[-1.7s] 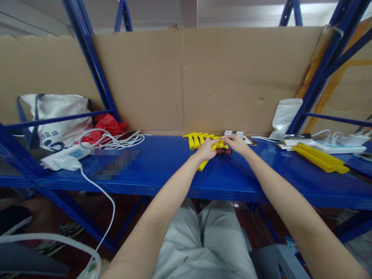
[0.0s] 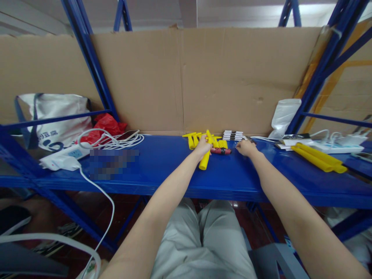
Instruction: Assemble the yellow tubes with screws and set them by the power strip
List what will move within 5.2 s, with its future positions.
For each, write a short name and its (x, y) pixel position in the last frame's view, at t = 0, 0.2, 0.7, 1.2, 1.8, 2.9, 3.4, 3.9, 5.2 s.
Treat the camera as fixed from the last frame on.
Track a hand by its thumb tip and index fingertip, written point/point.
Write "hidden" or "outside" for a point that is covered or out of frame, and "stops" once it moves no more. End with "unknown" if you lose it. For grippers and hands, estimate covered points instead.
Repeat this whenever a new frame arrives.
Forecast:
red and black screwdriver: (220, 151) (220, 151) (220, 151) (220, 151) (220, 151) (220, 151) (220, 151) (218, 152) (248, 128)
left hand: (212, 146)/(210, 134) (212, 146)/(210, 135) (213, 146)/(211, 135) (213, 147)/(211, 135) (218, 147)/(216, 136) (218, 152)/(220, 138) (220, 149)/(220, 137) (210, 144)/(209, 135) (212, 144)/(210, 137)
right hand: (238, 147)/(235, 148) (236, 147)/(235, 148) (233, 148)/(231, 149) (233, 148)/(230, 150) (232, 144)/(228, 144) (219, 140)/(222, 138) (220, 137)/(221, 136) (223, 156)/(226, 154) (266, 115)/(267, 125)

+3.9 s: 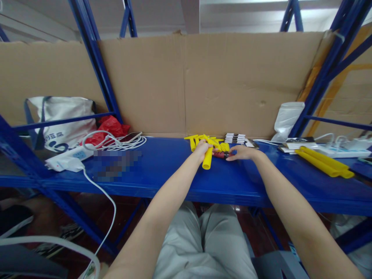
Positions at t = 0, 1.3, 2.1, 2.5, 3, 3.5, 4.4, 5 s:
red and black screwdriver: (221, 155) (251, 131) (248, 132) (248, 133) (247, 132) (242, 130) (237, 132) (236, 130)
left hand: (213, 146)/(211, 138) (215, 146)/(212, 140) (219, 152)/(220, 146) (220, 152)/(221, 146) (220, 152)/(221, 145) (217, 146)/(211, 137) (209, 146)/(207, 136) (209, 146)/(206, 135)
right hand: (226, 159)/(228, 156) (269, 118)/(271, 128) (263, 119)/(266, 129) (264, 118)/(266, 128) (263, 117)/(265, 126) (257, 119)/(258, 122) (252, 120)/(252, 127) (252, 120)/(252, 128)

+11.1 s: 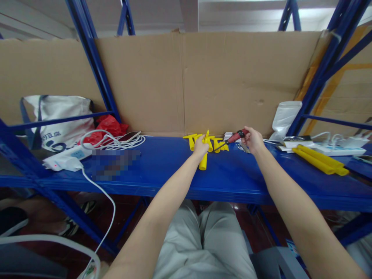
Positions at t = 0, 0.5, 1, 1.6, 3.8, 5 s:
red and black screwdriver: (234, 138) (221, 149) (220, 154) stops
black and white cardboard sleeve: hidden hidden (249, 141) (247, 142) (248, 124) (216, 133)
left hand: (208, 147)/(206, 134) (207, 147)/(208, 136) (209, 150)/(208, 141) (208, 149)/(207, 141) (205, 143)/(206, 137) (205, 135)/(205, 136)
right hand: (243, 125)/(250, 132) (227, 146)/(231, 146) (225, 155)/(230, 153) (244, 143)/(246, 144) (248, 133)/(250, 126) (226, 132)/(226, 129)

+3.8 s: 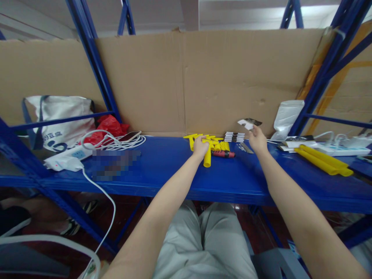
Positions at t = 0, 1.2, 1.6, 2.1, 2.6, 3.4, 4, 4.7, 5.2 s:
yellow T-shaped scraper with tube handle: (208, 153) (208, 153) (208, 153) (208, 153) (208, 153) (203, 147) (198, 142) (211, 147) (222, 153)
black and white cardboard sleeve: (249, 124) (217, 133) (216, 133) (216, 131) (219, 128) (220, 127) (220, 135) (210, 138) (214, 132)
left hand: (205, 143)/(206, 137) (205, 135)/(205, 136) (206, 136)/(205, 137) (207, 136)/(206, 138) (204, 139)/(204, 137) unknown
right hand: (249, 132)/(251, 126) (227, 132)/(226, 128) (227, 134)/(227, 139) (225, 135)/(225, 133) (226, 132)/(228, 136) (228, 131)/(229, 135) (231, 132)/(235, 135) (221, 139)/(222, 141) (223, 135)/(224, 137)

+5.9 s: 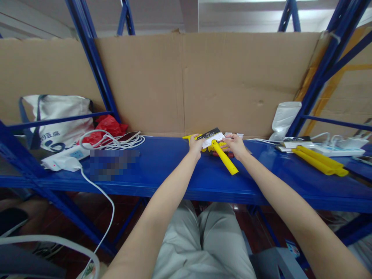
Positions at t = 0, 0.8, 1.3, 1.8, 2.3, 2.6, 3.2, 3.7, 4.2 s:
yellow T-shaped scraper with tube handle: (222, 154) (226, 157) (236, 153) (270, 152) (301, 152) (303, 154) stops
black and white cardboard sleeve: (210, 138) (211, 143) (224, 132) (263, 135) (294, 137) (293, 142) stops
left hand: (205, 140)/(200, 132) (207, 144)/(207, 137) (206, 139)/(203, 134) (207, 143)/(207, 137) (208, 144)/(207, 138) (209, 144)/(208, 138) (204, 151)/(203, 144) (198, 149)/(195, 146) (195, 148)/(195, 142)
right hand: (221, 139)/(226, 137) (216, 153)/(215, 145) (226, 145)/(221, 142) unknown

